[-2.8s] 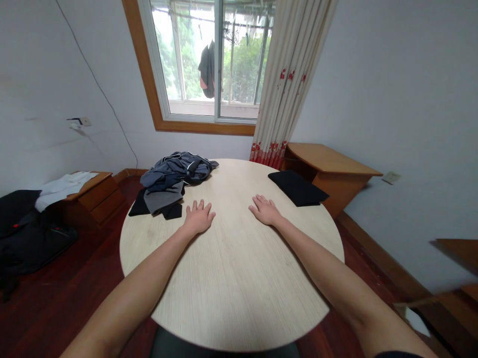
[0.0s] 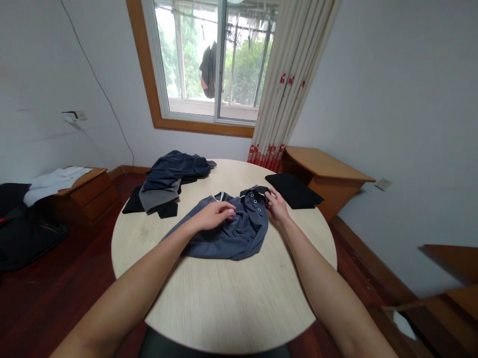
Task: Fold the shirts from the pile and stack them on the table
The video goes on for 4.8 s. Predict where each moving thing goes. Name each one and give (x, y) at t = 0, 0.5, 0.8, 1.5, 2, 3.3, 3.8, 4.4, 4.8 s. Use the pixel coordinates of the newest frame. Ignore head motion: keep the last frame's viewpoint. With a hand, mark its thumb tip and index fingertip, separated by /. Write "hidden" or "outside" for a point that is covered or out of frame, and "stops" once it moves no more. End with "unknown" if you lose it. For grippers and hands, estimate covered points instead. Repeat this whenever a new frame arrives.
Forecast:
blue-gray polo shirt with black collar: (228, 229) (227, 245) (227, 266) (229, 264) (226, 255) (225, 257) (223, 252) (222, 247) (217, 245)
left hand: (234, 212)/(238, 212) (234, 244)/(236, 234) (232, 220)/(227, 223) (223, 216)/(220, 216) (212, 193)/(211, 196) (217, 197)/(218, 196) (208, 192)/(207, 193) (194, 193)/(193, 194) (187, 182)/(189, 183)
right hand: (264, 192)/(267, 189) (250, 204)/(253, 196) (245, 209)/(244, 203) (250, 201)/(253, 199) (267, 194)/(270, 193) (254, 200)/(255, 199) (266, 193)/(265, 198) (275, 195)/(274, 202) (279, 197)/(276, 195)

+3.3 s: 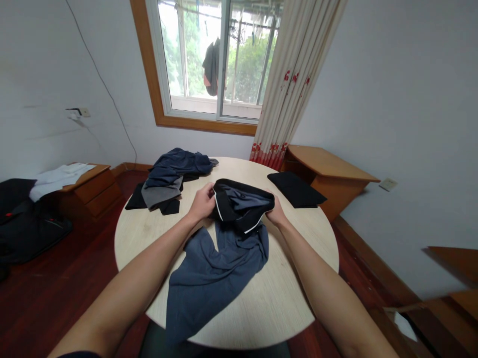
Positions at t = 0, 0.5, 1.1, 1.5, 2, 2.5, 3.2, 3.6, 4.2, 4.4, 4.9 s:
blue-gray polo shirt with black collar: (226, 255) (224, 249) (223, 244) (218, 243) (214, 230) (234, 204) (232, 204) (229, 206) (231, 199) stops
left hand: (219, 195)/(219, 194) (210, 190)/(209, 190) (196, 191)/(194, 192) (189, 180)/(190, 180) (194, 180)/(197, 177) (179, 133)/(181, 132) (221, 218)/(222, 219) (211, 235)/(212, 231) (203, 218)/(212, 207) (216, 235)/(225, 220) (221, 229)/(221, 227)
right hand: (256, 198)/(257, 198) (268, 191)/(267, 197) (277, 194)/(276, 201) (281, 196)/(278, 194) (290, 186)/(288, 187) (312, 143)/(308, 134) (262, 212)/(253, 209) (258, 206)/(256, 207) (267, 206)/(265, 201) (267, 211)/(262, 211) (264, 208)/(258, 204)

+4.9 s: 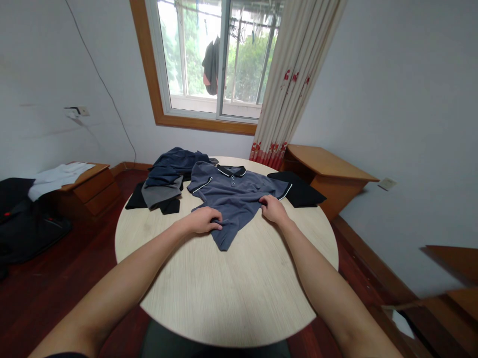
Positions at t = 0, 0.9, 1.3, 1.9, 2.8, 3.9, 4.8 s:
blue-gray polo shirt with black collar: (233, 199) (231, 195) (232, 195) (233, 196) (235, 236) (235, 236) (234, 231)
left hand: (221, 228)/(221, 225) (193, 188)/(191, 189) (194, 190)/(192, 192) (197, 186)/(195, 189) (212, 202)/(212, 204) (201, 264)/(209, 254) (207, 211)/(203, 202)
right hand: (264, 207)/(258, 203) (266, 203)/(264, 202) (254, 218)/(252, 217) (272, 195)/(275, 195) (269, 204)/(268, 203) (288, 258)/(280, 236) (262, 215)/(268, 206)

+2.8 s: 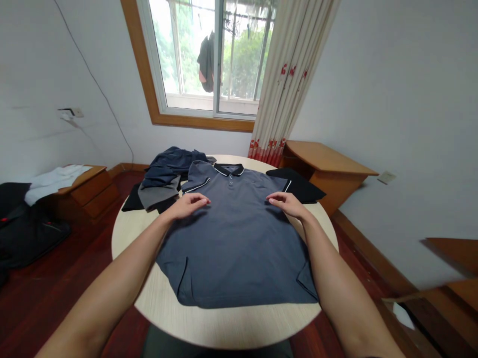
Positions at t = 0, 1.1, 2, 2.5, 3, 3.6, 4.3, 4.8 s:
left hand: (209, 202)/(210, 204) (199, 266)/(207, 255) (205, 211)/(202, 201) (212, 221)/(206, 210) (226, 206)/(224, 199) (230, 208)/(225, 199) (187, 184)/(182, 180) (192, 193)/(185, 188)
right hand: (268, 202)/(267, 200) (288, 256)/(280, 234) (262, 213)/(267, 204) (265, 224)/(271, 211) (233, 202)/(236, 195) (230, 203)/(236, 194) (284, 191)/(289, 186) (290, 169)/(289, 170)

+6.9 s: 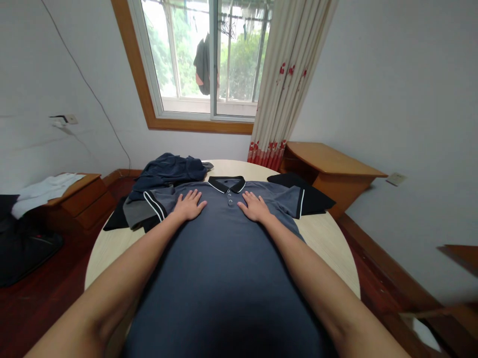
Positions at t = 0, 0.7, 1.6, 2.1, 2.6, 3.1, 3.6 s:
left hand: (206, 201)/(202, 194) (163, 191)/(154, 195) (200, 196)/(195, 189) (202, 197)/(197, 190) (202, 195)/(196, 188) (203, 214)/(197, 204) (172, 214)/(172, 218)
right hand: (239, 201)/(244, 194) (246, 210)/(248, 203) (249, 215)/(249, 206) unknown

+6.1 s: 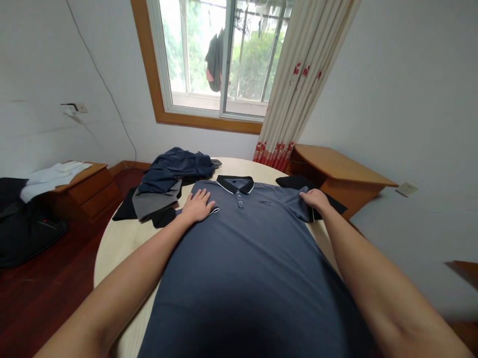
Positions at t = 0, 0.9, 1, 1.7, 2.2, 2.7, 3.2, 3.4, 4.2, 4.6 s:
left hand: (214, 201)/(210, 193) (215, 202)/(211, 193) (216, 202)/(210, 193) (202, 184)/(200, 185) (219, 203)/(210, 201) (214, 191)/(211, 196) (202, 187)/(199, 181) (198, 185)/(196, 179) (192, 217)/(179, 217) (211, 194)/(203, 187)
right hand: (299, 192)/(303, 196) (267, 199)/(273, 191) (266, 199)/(272, 192) (267, 193)/(269, 189) stops

